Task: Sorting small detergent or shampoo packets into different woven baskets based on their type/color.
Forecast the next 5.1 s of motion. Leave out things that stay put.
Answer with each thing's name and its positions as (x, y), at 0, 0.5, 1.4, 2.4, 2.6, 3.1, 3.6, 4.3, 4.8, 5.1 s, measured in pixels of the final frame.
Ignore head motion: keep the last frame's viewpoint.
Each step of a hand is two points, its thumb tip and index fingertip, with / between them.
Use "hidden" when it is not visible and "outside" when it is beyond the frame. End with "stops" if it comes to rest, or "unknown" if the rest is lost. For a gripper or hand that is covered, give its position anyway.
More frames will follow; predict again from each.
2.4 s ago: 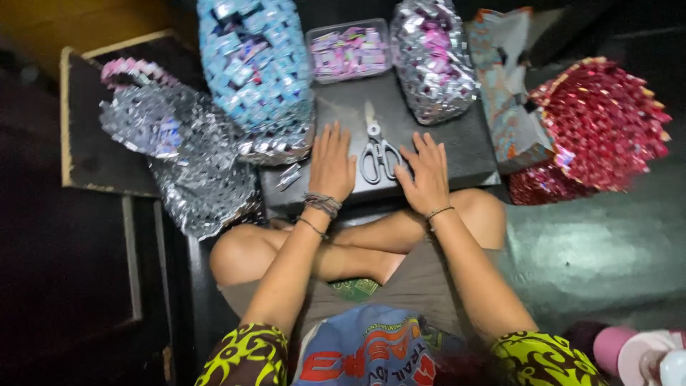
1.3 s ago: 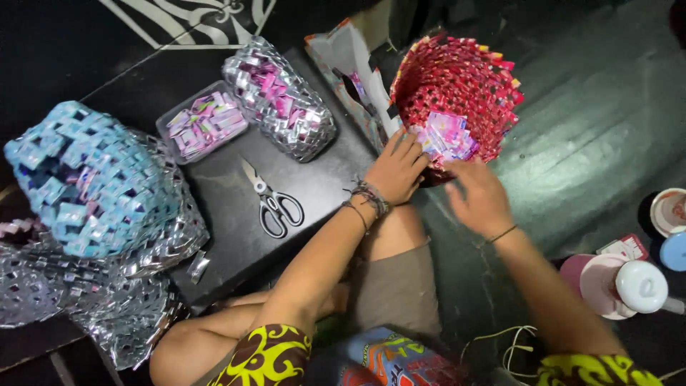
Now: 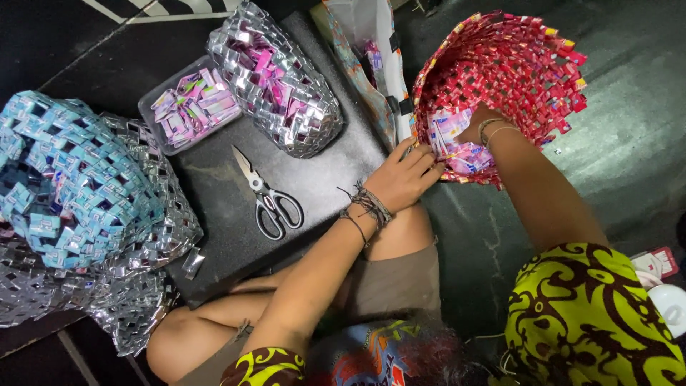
red woven basket: (495, 96) (494, 94) (496, 96) (484, 115) (483, 106) (490, 103) stops
bunch of pink detergent packets: (457, 142) (457, 108) (460, 145) (518, 74) (524, 76) (311, 172) (249, 223) (287, 202) (244, 223) (243, 226)
left hand: (436, 169)/(440, 166) (435, 168)/(437, 165) (438, 168)/(439, 165) (430, 168)/(438, 167) (420, 164)/(448, 157) (284, 215)/(275, 193) (219, 256)/(223, 248) (219, 254)/(212, 244) (225, 292)/(191, 275) (241, 273)/(226, 260)
right hand: (455, 144)/(484, 110) (457, 117)/(471, 103) (468, 147)/(468, 133) (518, 90)/(523, 79) (541, 95)/(541, 66) (320, 186)/(326, 198) (249, 232)/(253, 224) (309, 197)/(314, 191) (273, 217)/(268, 194) (277, 232)/(268, 197)

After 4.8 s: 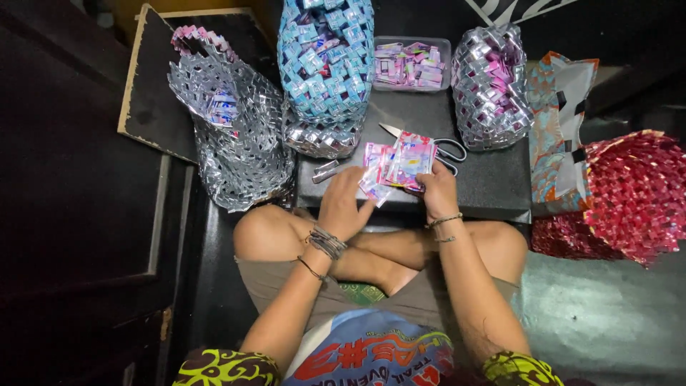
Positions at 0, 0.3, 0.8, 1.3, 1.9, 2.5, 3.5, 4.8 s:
bunch of pink detergent packets: (399, 164) (390, 164) (380, 151) (374, 145) (385, 149) (381, 153) (382, 153) (368, 147)
left hand: (374, 200)/(366, 168) (381, 197)/(378, 180) (387, 191)/(387, 178) (386, 184)/(383, 178) (384, 184)/(385, 176) (385, 176)/(388, 166) (387, 175)/(389, 157) (372, 178)/(370, 168)
right hand: (419, 174)/(422, 157) (423, 185)/(434, 156) (415, 178)/(423, 159) (408, 165)/(414, 150) (412, 160)/(413, 161) (414, 162)/(414, 165) (416, 169)/(415, 170) (388, 196)/(377, 178)

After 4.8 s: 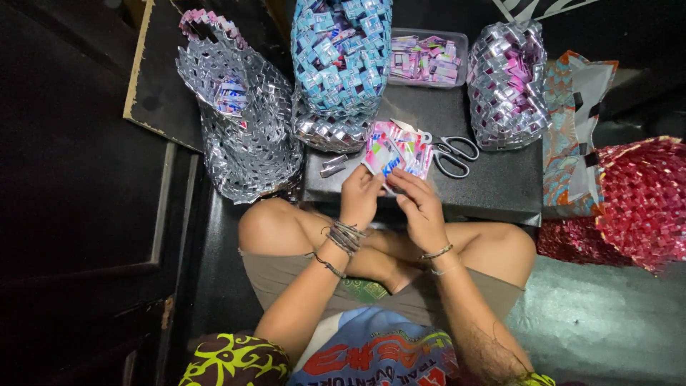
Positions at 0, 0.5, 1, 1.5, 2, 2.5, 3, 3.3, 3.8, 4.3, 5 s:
pink and white Klin packet: hidden hidden (404, 164) (400, 163) (398, 164) (411, 161) (405, 168) (406, 170) (429, 175) (468, 183) (492, 173)
pink and white Klin packet: (383, 159) (380, 175) (365, 168) (365, 168) (366, 168) (366, 168) (370, 163) (371, 164) (372, 164) (378, 166) (391, 165)
left hand: (382, 176)/(380, 165) (374, 177)/(376, 173) (363, 171)/(361, 166) (361, 171)/(363, 171) (361, 169)/(363, 171) (362, 170)/(364, 170) (367, 165)/(370, 162) (367, 165)/(369, 163) (369, 162)/(370, 159) (373, 166)/(374, 162) (387, 169)/(388, 168)
right hand: (399, 195)/(388, 176) (404, 192)/(402, 172) (418, 177)/(426, 162) (404, 167)/(420, 150) (403, 169)/(413, 165) (425, 162)/(432, 162) (417, 165)/(423, 166) (417, 166)/(424, 167) (444, 178)/(454, 181) (487, 183)/(495, 181) (428, 191)/(438, 176)

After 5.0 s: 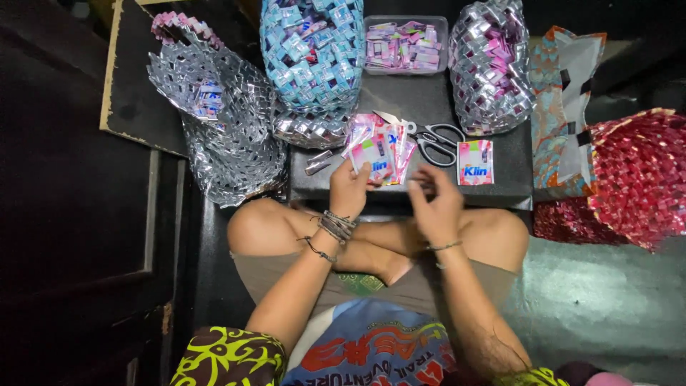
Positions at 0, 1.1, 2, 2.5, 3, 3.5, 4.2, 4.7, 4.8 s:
bunch of pink detergent packets: (386, 144) (386, 144) (386, 144) (367, 157) (365, 157) (368, 156) (370, 150) stops
pink and white Klin packet: (372, 159) (445, 160) (476, 162) stops
pink and white Klin packet: hidden hidden hidden hidden (373, 158) (402, 155) (398, 167) (408, 173) (436, 165)
left hand: (369, 163)/(371, 161) (389, 183)/(387, 168) (377, 183)/(380, 164) (341, 162)/(356, 152) (340, 165)/(348, 148) (377, 176)/(365, 156) (378, 176)/(369, 162) (392, 166)/(386, 155) (409, 170)/(404, 158)
right hand: (412, 182)/(420, 166) (457, 175)/(459, 172) (493, 172)/(511, 162) (392, 157)/(404, 127) (386, 158)/(399, 154) (418, 150)/(424, 151) (402, 177)/(412, 170) (433, 172)/(434, 167) (461, 173)/(463, 166)

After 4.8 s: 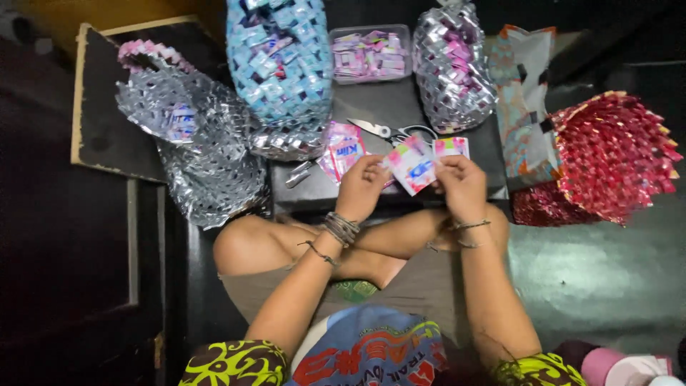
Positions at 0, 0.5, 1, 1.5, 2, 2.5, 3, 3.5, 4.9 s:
pink and white Klin packet: (413, 164) (453, 159) (453, 161) (445, 160) stops
magenta Klin packet: hidden hidden hidden hidden (370, 179) (410, 171) (411, 169) (370, 181) (318, 173)
left hand: (388, 172)/(382, 161) (432, 202)/(436, 173) (432, 201)/(435, 171) (341, 183)/(337, 169) (338, 184)/(333, 172) (353, 188)/(352, 176) (350, 185)/(351, 173) (345, 189)/(346, 186) (323, 195)/(328, 184)
right hand: (438, 169)/(440, 163) (473, 174)/(476, 168) (470, 176)/(478, 169) (386, 183)/(389, 172) (364, 191)/(385, 158) (425, 175)/(428, 169) (418, 167)/(423, 167) (392, 175)/(389, 175) (384, 183)/(399, 162)

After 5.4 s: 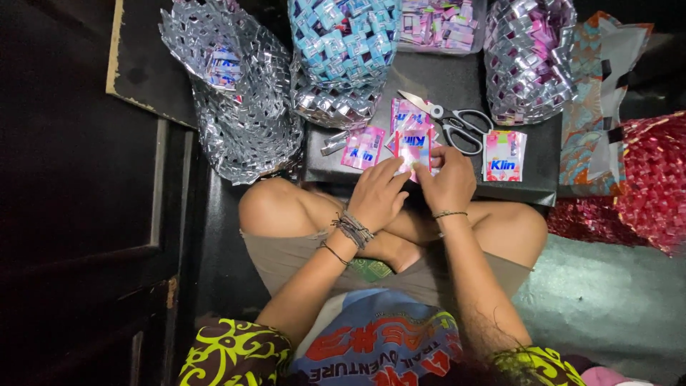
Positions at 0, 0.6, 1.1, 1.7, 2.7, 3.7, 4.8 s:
red-edged pink Klin packet: (414, 150) (469, 143) (495, 159) (456, 161) (447, 163) stops
pink double Klin packet: hidden (422, 163) (422, 148) (371, 142) (386, 185) (397, 186) (393, 185)
left hand: (408, 192)/(409, 173) (407, 191)/(408, 174) (398, 161)/(394, 158) (352, 159)/(351, 161) (371, 168)/(370, 171) (390, 185)/(389, 171) (368, 179)/(365, 182)
right hand: (416, 168)/(434, 158) (471, 155)/(480, 154) (502, 169)/(508, 171) (468, 170)/(474, 164) (388, 206)/(392, 180) (390, 208)/(403, 177) (421, 187)/(424, 192)

